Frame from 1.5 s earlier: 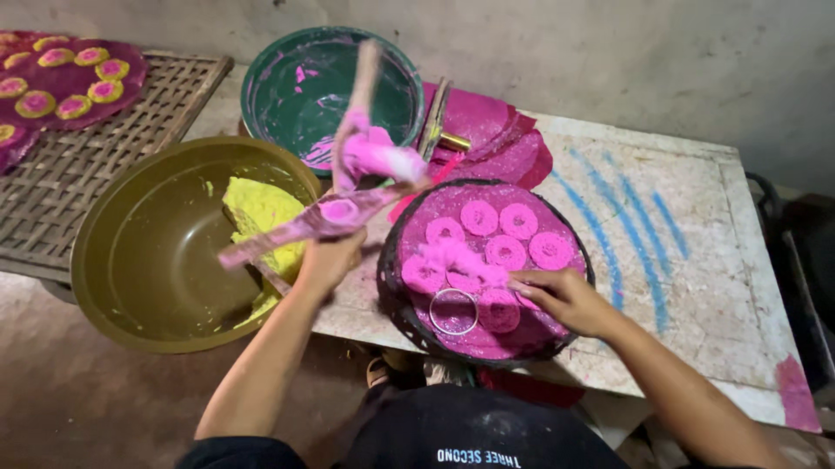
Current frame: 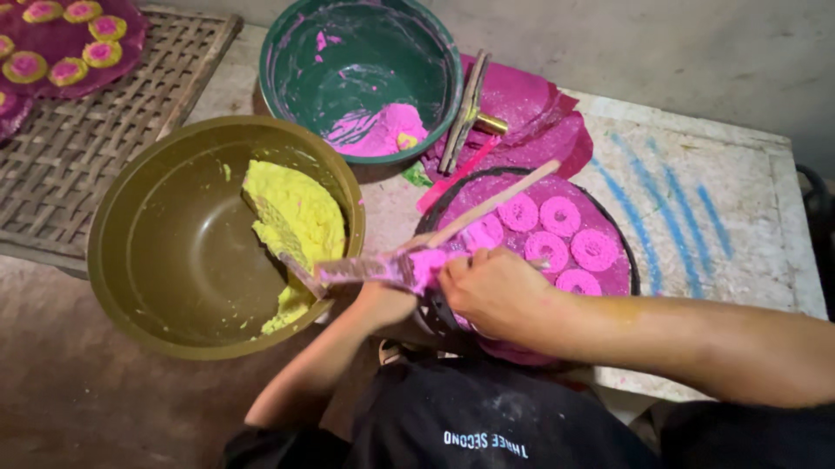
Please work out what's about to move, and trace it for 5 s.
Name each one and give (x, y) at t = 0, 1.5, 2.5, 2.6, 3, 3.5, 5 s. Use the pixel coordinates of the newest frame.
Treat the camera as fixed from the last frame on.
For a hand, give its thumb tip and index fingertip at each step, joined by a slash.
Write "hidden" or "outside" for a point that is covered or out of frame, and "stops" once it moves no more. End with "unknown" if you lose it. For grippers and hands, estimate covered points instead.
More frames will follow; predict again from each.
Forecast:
wooden dough press with pink residue: (411, 267) (370, 174) (469, 288) (498, 326) (545, 286) (536, 281) (508, 260)
wooden spatula with pink dough: (480, 264) (427, 234) (377, 147) stops
left hand: (432, 276)/(436, 247) (379, 162)/(325, 119) (492, 324)/(488, 298) (512, 349)/(511, 322) (530, 323)/(540, 299) (416, 225)/(444, 210) (410, 218)/(427, 217)
right hand: (471, 292)/(468, 275) (454, 249)/(442, 228) (553, 307)/(527, 257) (552, 346)/(529, 311) (607, 308)/(550, 290) (580, 277)/(570, 332) (542, 275)/(560, 302)

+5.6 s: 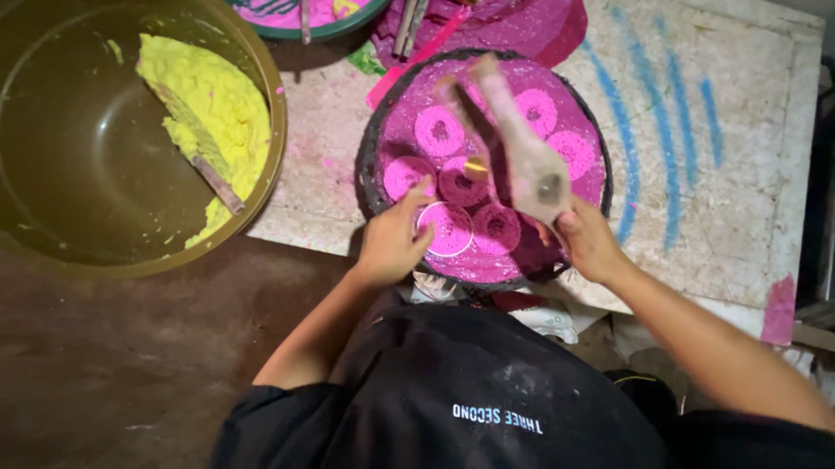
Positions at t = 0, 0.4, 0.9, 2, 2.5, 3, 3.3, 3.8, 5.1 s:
wooden dough press with pink residue: (528, 169) (597, 194) (674, 137) (677, 129) stops
wooden dough press with yellow residue: (411, 22) (411, 22) (411, 22) outside outside outside outside outside outside
wooden spatula with yellow dough: (214, 182) (214, 182) (214, 182) (214, 182) (214, 182) (214, 182) (214, 182) (189, 124) (167, 144)
white ring mold: (445, 229) (447, 235) (355, 241) (329, 216) stops
left hand: (437, 232)/(427, 177) (450, 266)/(445, 188) (372, 262)/(330, 202) (327, 272)/(338, 238) (385, 385)/(387, 363) outside/(352, 463) (129, 310)/(159, 299) outside outside
right hand: (565, 218)/(539, 221) (628, 257)/(565, 243) (659, 166)/(686, 183) outside (451, 335)/(437, 283) outside (246, 451)/(294, 379) (201, 143)/(218, 114) (189, 154)/(187, 149)

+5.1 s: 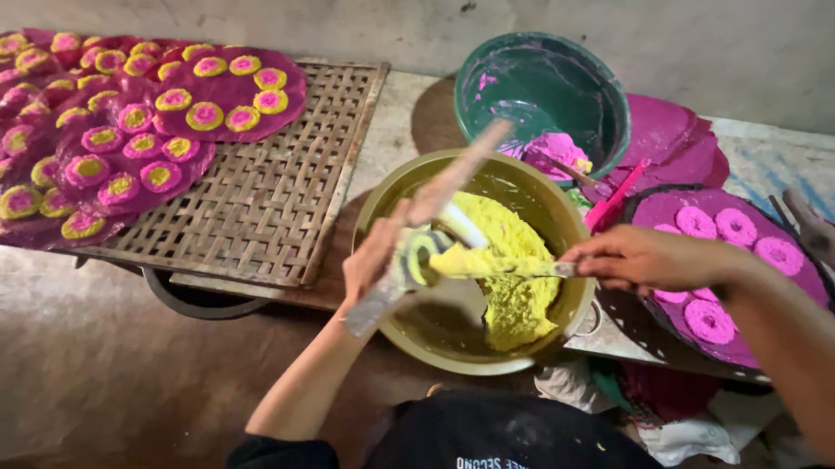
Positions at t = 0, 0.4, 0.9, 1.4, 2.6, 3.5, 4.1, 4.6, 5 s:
wooden dough press with yellow residue: (417, 255) (434, 270) (416, 227) (419, 216) (417, 265) (407, 223) (391, 212) (438, 238) (554, 333)
wooden spatula with yellow dough: (535, 267) (546, 273) (469, 282) (479, 280) (571, 289) (472, 293) (519, 245) (521, 238) (521, 238)
left hand: (422, 256)/(401, 205) (435, 284)/(434, 244) (426, 246)/(407, 199) (430, 225)/(419, 192) (429, 281)/(417, 230) (417, 244)/(399, 194) (416, 235)/(401, 204) (437, 271)/(450, 257) (537, 364)/(544, 318)
right hand: (576, 271)/(550, 269) (496, 295)/(481, 274) (482, 305)/(474, 273) (492, 293)/(486, 268) (528, 303)/(518, 286) (494, 313)/(486, 288) (529, 283)/(526, 257) (546, 248)/(568, 189) (664, 322)/(712, 266)

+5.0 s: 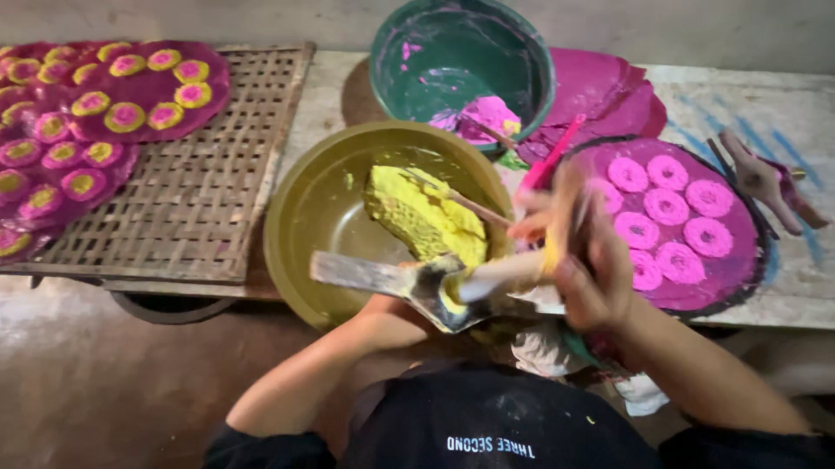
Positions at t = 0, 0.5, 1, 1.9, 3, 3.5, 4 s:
wooden dough press with yellow residue: (463, 287) (646, 278) (707, 232) (650, 212) (670, 190) (648, 182) (627, 176)
left hand: (462, 322)/(467, 276) (652, 315)/(643, 276) (594, 174)/(632, 159) (559, 150)/(578, 152) (586, 136)/(601, 139) (574, 116)/(591, 122) (549, 120)/(566, 127)
right hand: (552, 260)/(577, 196) (725, 305)/(689, 240) (750, 234)/(720, 281) (689, 220)/(671, 260) (703, 202)/(703, 236) (681, 192)/(680, 226) (658, 183)/(660, 213)

